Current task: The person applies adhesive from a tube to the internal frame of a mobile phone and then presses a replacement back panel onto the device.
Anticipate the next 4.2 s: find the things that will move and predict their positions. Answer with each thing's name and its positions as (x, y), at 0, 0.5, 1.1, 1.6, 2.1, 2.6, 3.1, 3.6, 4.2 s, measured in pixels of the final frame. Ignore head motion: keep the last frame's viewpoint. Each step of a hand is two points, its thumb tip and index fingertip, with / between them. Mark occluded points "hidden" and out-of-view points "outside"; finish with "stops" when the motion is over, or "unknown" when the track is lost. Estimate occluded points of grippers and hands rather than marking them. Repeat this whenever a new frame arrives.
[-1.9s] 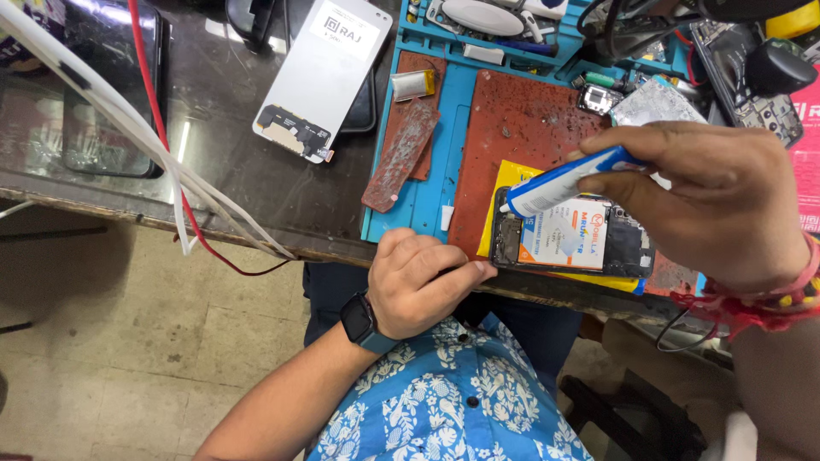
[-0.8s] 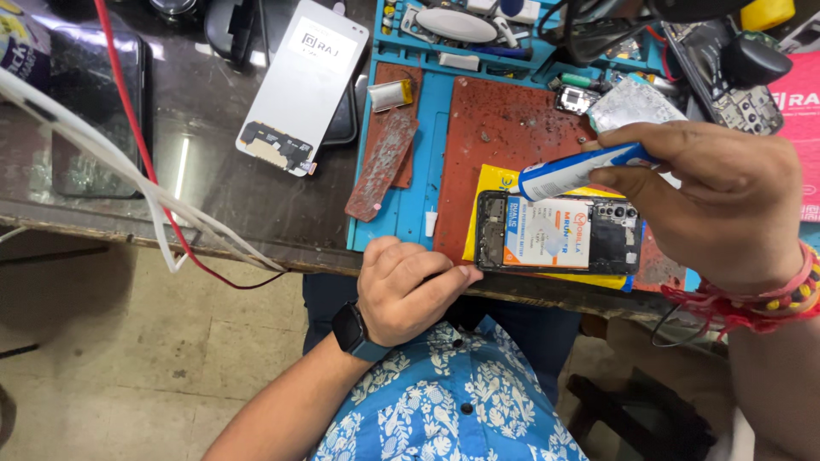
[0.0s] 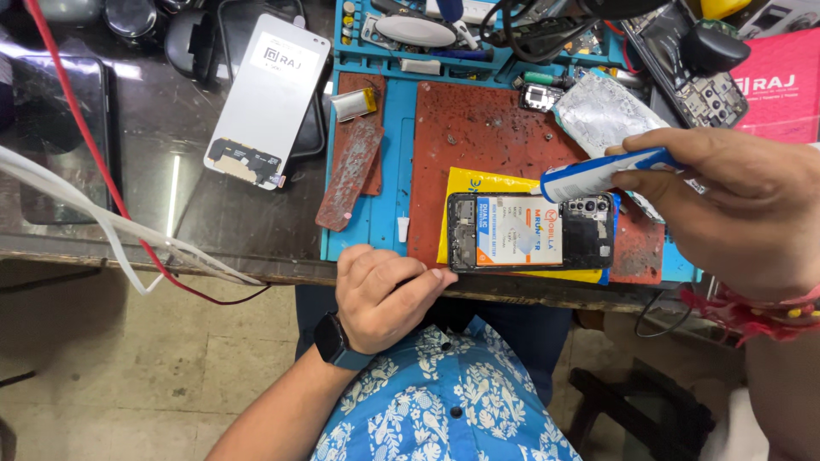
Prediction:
blue and white adhesive tube: (598, 173) (638, 172) (639, 177) (661, 179) (685, 183) (693, 199) (685, 238) (680, 268) (606, 295)
right hand: (632, 171)/(627, 143) (663, 174)/(664, 150) (666, 178)/(667, 151) (686, 183)/(687, 157) (708, 189)/(711, 160) (722, 211)/(722, 180) (731, 259)/(729, 224) (723, 286)/(727, 254) (639, 299)/(652, 274)

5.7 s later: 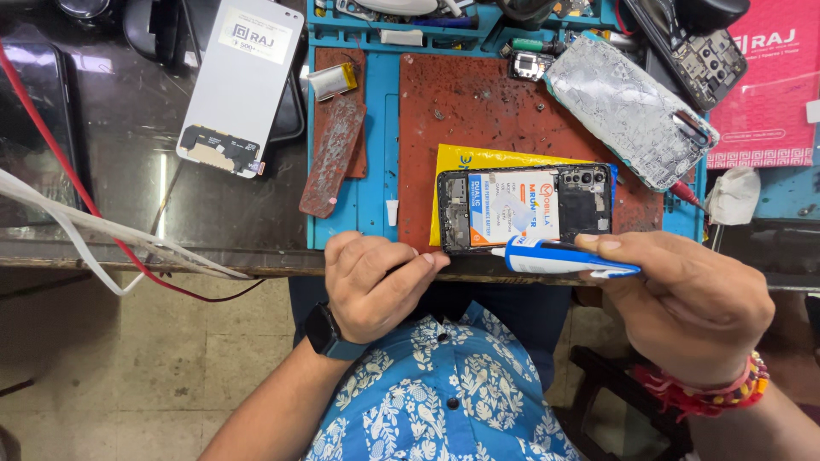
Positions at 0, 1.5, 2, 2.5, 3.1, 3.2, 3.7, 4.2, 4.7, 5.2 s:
blue and white adhesive tube: (564, 260) (676, 255) (685, 252) (691, 234) outside outside outside (731, 192) (730, 173) (723, 189)
worn white phone back panel: (630, 111) (630, 111) (630, 111) (630, 111) (630, 111) (630, 111) (630, 111) (630, 111) (630, 111) (686, 99)
left hand: (445, 261)/(431, 261) (444, 256)/(431, 258) (442, 256)/(430, 257) (444, 260)/(433, 260) (443, 259)/(433, 258) (445, 258)/(435, 259) (441, 256)/(432, 260) (442, 259)/(432, 261) (444, 264)/(430, 263) (452, 282)/(430, 274)
right hand: (599, 257)/(604, 241) (709, 267)/(715, 244) (720, 261)/(725, 238) (727, 246)/(745, 225) outside outside (816, 310)/(789, 304) (735, 220)/(771, 218) (717, 182)/(755, 162) (764, 144)/(810, 126)

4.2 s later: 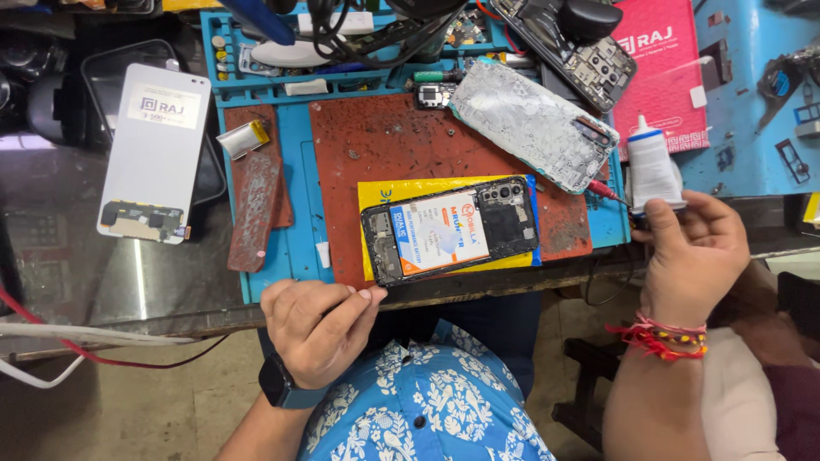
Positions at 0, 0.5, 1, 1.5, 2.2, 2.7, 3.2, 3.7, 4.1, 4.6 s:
blue and white adhesive tube: (652, 170) (637, 157) (635, 174) stops
worn white phone back panel: (533, 124) (533, 124) (573, 100) (477, 278) (455, 242) (451, 236) (448, 235) (452, 229) stops
left hand: (380, 291)/(365, 297) (381, 296)/(361, 301) (380, 318)/(350, 318) (429, 357)/(423, 256) (418, 323)/(422, 265) (415, 302)/(421, 250) (406, 297)/(407, 248) (427, 301)/(422, 249) (464, 297)/(464, 225) (464, 286)/(468, 222)
right hand: (657, 198)/(688, 191) (621, 170)/(651, 146) (651, 130)/(688, 107) (570, 237)/(563, 210) (532, 208)/(534, 180) (522, 202)/(528, 177) (515, 208)/(522, 184) (513, 213)/(513, 188) stops

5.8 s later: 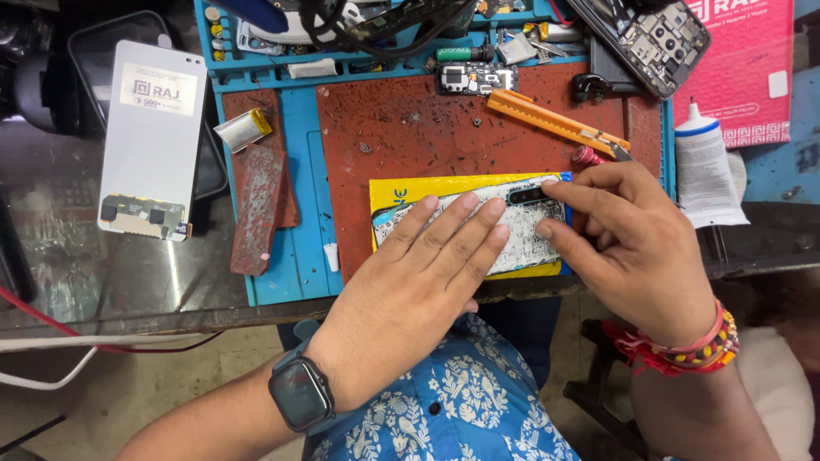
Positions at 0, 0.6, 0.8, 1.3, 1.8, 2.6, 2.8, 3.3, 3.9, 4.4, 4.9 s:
black mobile phone: (470, 230) (470, 230) (470, 230) (470, 230) (470, 230) (470, 230) (470, 230) (470, 230) (473, 232) (477, 249) (491, 254)
worn white phone back panel: (470, 229) (470, 234) (472, 232) (470, 233) (471, 237) (469, 242) (469, 242) (470, 240) (471, 236) (476, 256) (491, 257)
left hand: (475, 310)/(503, 224) (470, 296)/(503, 228) (473, 300)/(499, 230) (460, 303)/(479, 236) (438, 322)/(464, 260) (414, 314)/(395, 217) (410, 298)/(400, 218) (413, 296)/(422, 260) (416, 310)/(425, 258) (417, 316)/(432, 264) (435, 297)/(446, 260)
right hand: (548, 233)/(552, 189) (550, 248)/(553, 229) (526, 273)/(522, 256) (517, 272)/(520, 259) (524, 269)/(521, 257) (522, 269)/(522, 256) (521, 269)/(522, 256) (522, 268)/(523, 257) (507, 278)/(517, 252) (507, 287)/(514, 218) (551, 281)/(555, 237)

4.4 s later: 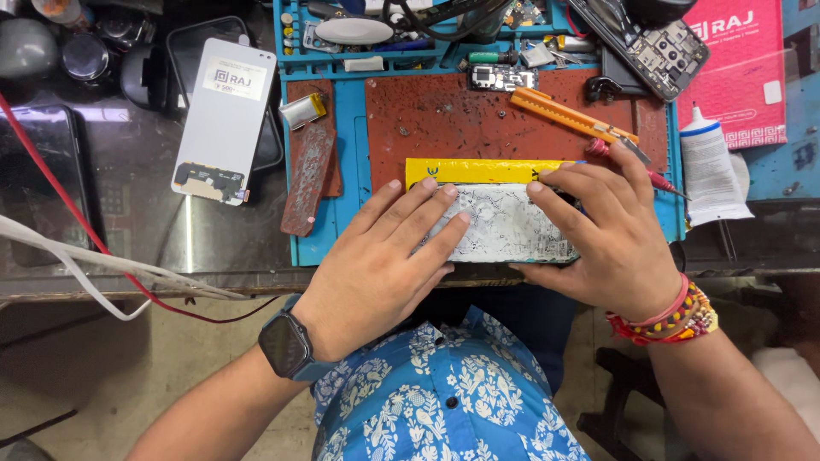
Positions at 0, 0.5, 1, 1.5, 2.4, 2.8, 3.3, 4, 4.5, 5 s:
black mobile phone: (497, 223) (510, 224) (502, 208) (508, 203) (507, 201) (506, 203) (506, 202) (512, 201) stops
left hand: (443, 271)/(461, 219) (463, 246)/(474, 212) (479, 200)/(463, 174) (512, 251)/(541, 143) (513, 242)/(545, 124) (509, 243)/(544, 125) (508, 241)/(538, 110) (511, 244)/(540, 114) (513, 246)/(538, 117) (515, 248)/(546, 115)
right hand: (523, 261)/(531, 189) (562, 250)/(566, 204) (553, 198)/(563, 169) (554, 189)/(568, 156) (527, 248)/(551, 232) (545, 251)/(556, 240) (587, 265)/(593, 265) (545, 301)/(552, 296) (531, 295)/(545, 294) (633, 272)/(624, 263)

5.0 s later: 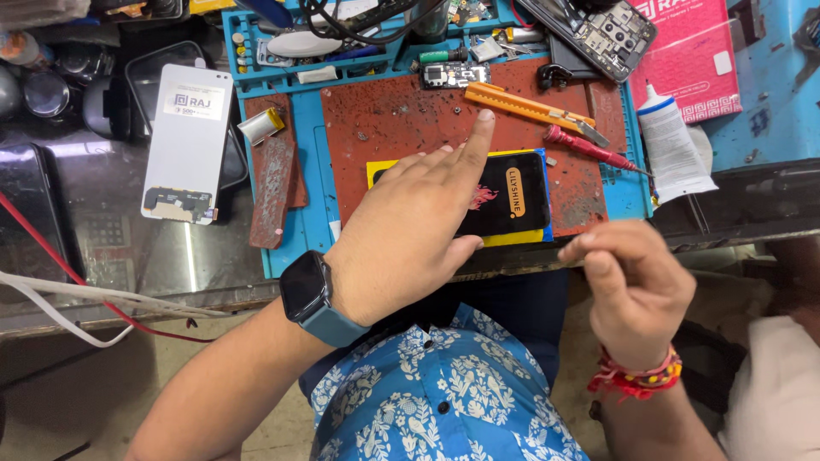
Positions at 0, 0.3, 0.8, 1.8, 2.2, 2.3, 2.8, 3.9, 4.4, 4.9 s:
left hand: (475, 242)/(479, 108) (474, 243)/(477, 106) (472, 242)/(479, 108) (541, 413)/(519, 250) (511, 415)/(511, 387) (494, 416)/(491, 395) (429, 296)/(409, 228) (465, 239)/(508, 120) (472, 237)/(502, 106) (485, 231)/(505, 99)
right hand: (594, 254)/(587, 245) (624, 229)/(619, 174) (614, 211)/(609, 164) (560, 359)/(583, 285) (503, 382)/(497, 351) (531, 357)/(518, 336) (579, 217)/(586, 180) (596, 173)/(595, 123) (529, 236)/(528, 144) (533, 223)/(536, 152)

